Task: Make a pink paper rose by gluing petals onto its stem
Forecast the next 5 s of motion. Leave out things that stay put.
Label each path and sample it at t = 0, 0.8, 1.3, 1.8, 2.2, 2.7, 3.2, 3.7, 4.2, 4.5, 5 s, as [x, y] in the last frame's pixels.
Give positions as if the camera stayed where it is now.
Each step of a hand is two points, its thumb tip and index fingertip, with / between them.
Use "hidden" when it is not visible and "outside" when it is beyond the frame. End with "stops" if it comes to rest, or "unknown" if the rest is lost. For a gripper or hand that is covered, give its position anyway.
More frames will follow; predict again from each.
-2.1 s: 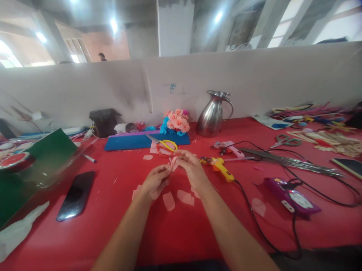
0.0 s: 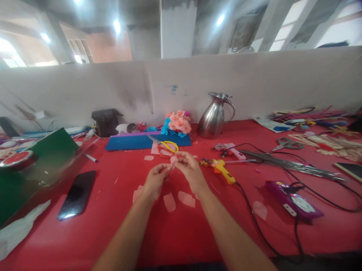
right hand: [176, 162]/[176, 154] [181, 161]/[180, 151] [174, 166]/[173, 166] [174, 165]/[174, 167] [174, 165]/[175, 168] [174, 165]/[174, 167] [174, 166]/[174, 167] [174, 166]/[173, 167] [172, 165]/[173, 168] [173, 165]/[173, 167] [170, 166]/[169, 166]

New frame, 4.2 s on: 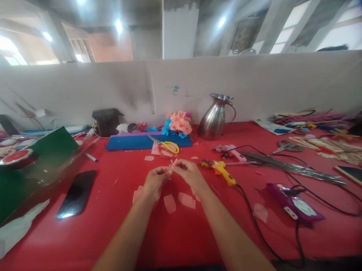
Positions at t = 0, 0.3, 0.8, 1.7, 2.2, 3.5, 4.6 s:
right hand: [173, 166]/[173, 169] [174, 166]/[173, 168] [171, 166]/[170, 167] [167, 171]/[165, 172] [168, 170]/[166, 170] [172, 168]/[171, 167] [174, 168]/[172, 168]

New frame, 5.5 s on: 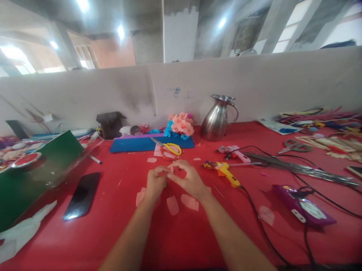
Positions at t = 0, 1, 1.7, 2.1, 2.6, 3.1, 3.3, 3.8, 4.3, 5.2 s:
left hand: [172, 174]/[173, 174] [173, 172]/[172, 172] [174, 172]/[174, 172] [174, 172]/[174, 172] [172, 170]/[174, 164] [171, 169]/[172, 164] [172, 168]/[172, 162] [172, 169]/[172, 171] [175, 173]/[175, 166] [172, 173]/[176, 169]
right hand: [170, 174]/[170, 170] [176, 170]/[175, 170] [176, 169]/[175, 170] [176, 169]/[175, 171] [176, 169]/[175, 172] [174, 172]/[174, 174] [175, 171]/[174, 174] [175, 171]/[174, 174] [176, 169]/[175, 169] [175, 168]/[174, 169]

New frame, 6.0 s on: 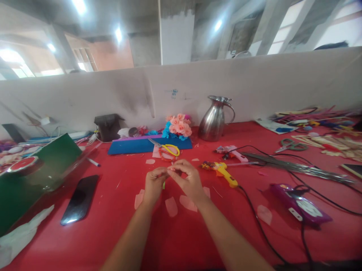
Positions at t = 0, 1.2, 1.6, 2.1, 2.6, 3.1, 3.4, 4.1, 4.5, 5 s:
pink paper rosebud on stem: [169, 169] [171, 167] [172, 166] [162, 161] [158, 165] [167, 170] [168, 169] [169, 172] [174, 177] [170, 171]
pink paper petal: hidden hidden hidden hidden hidden hidden hidden [206, 196] [187, 185] [180, 180]
left hand: [171, 174]/[173, 170] [173, 172]/[173, 170] [173, 172]/[174, 171] [164, 167]/[165, 170] [161, 167]/[158, 172] [171, 175]/[170, 177] [171, 175]/[170, 177] [172, 176]/[172, 178] [181, 182]/[181, 178] [179, 180]/[176, 183]
right hand: [171, 170]/[169, 171] [172, 169]/[171, 169] [174, 168]/[174, 171] [177, 164]/[177, 167] [217, 169]/[216, 168] [195, 204]/[191, 205] [196, 204]/[193, 208] [208, 194]/[205, 198] [199, 187]/[194, 189] [185, 179]/[186, 176]

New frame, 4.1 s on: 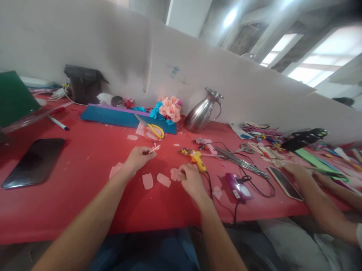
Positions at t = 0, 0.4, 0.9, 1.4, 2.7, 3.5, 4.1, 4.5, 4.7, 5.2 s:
pink paper rosebud on stem: [154, 149] [158, 154] [156, 148] [146, 140] [154, 145] [154, 145] [156, 147] [157, 147] [149, 141] [152, 146]
pink paper petal: [181, 175] [169, 163] [164, 158] [156, 150] [164, 159] [164, 159] [165, 162] [166, 163] [166, 161] [159, 160]
left hand: [157, 153]/[155, 156] [164, 160]/[164, 157] [163, 157]/[159, 160] [156, 152]/[153, 154] [162, 154]/[160, 156] [163, 155]/[161, 157] [164, 156]/[164, 157] [164, 157]/[161, 158] [160, 151]/[156, 153] [159, 154]/[156, 155]
right hand: [183, 173]/[180, 176] [178, 166]/[174, 167] [168, 158]/[170, 155] [197, 157]/[198, 155] [173, 158]/[169, 159] [172, 160]/[168, 161] [172, 161]/[171, 164] [171, 163]/[170, 167] [172, 163]/[172, 168] [183, 173]/[181, 175]

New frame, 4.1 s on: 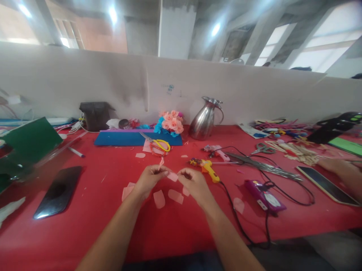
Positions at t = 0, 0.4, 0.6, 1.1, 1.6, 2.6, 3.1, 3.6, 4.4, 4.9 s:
pink paper rosebud on stem: [161, 163] [162, 163] [154, 158] [158, 162] [158, 162] [158, 163] [160, 164] [161, 165] [160, 165] [153, 158]
pink paper petal: [173, 177] [173, 178] [174, 176] [167, 175] [165, 174] [162, 174] [161, 174] [161, 174] [162, 175] [163, 164]
yellow hot glue gun: [208, 167] [208, 167] [208, 167] [208, 167] [207, 166] [183, 168] [182, 171] [181, 170] [180, 173] [205, 163]
left hand: [170, 171]/[171, 172] [170, 172]/[168, 174] [165, 167]/[162, 168] [165, 170]/[163, 171] [163, 170]/[161, 170] [157, 174]/[158, 171] [156, 175]/[158, 171] [157, 175]/[159, 172] [157, 174]/[159, 173] [161, 164]/[159, 161]
right hand: [179, 175]/[178, 178] [178, 178]/[179, 181] [180, 177]/[181, 182] [194, 187]/[192, 189] [209, 176]/[210, 173] [184, 172]/[185, 171] [181, 175]/[184, 174] [180, 173]/[184, 174] [180, 176]/[184, 173] [203, 159]/[208, 160]

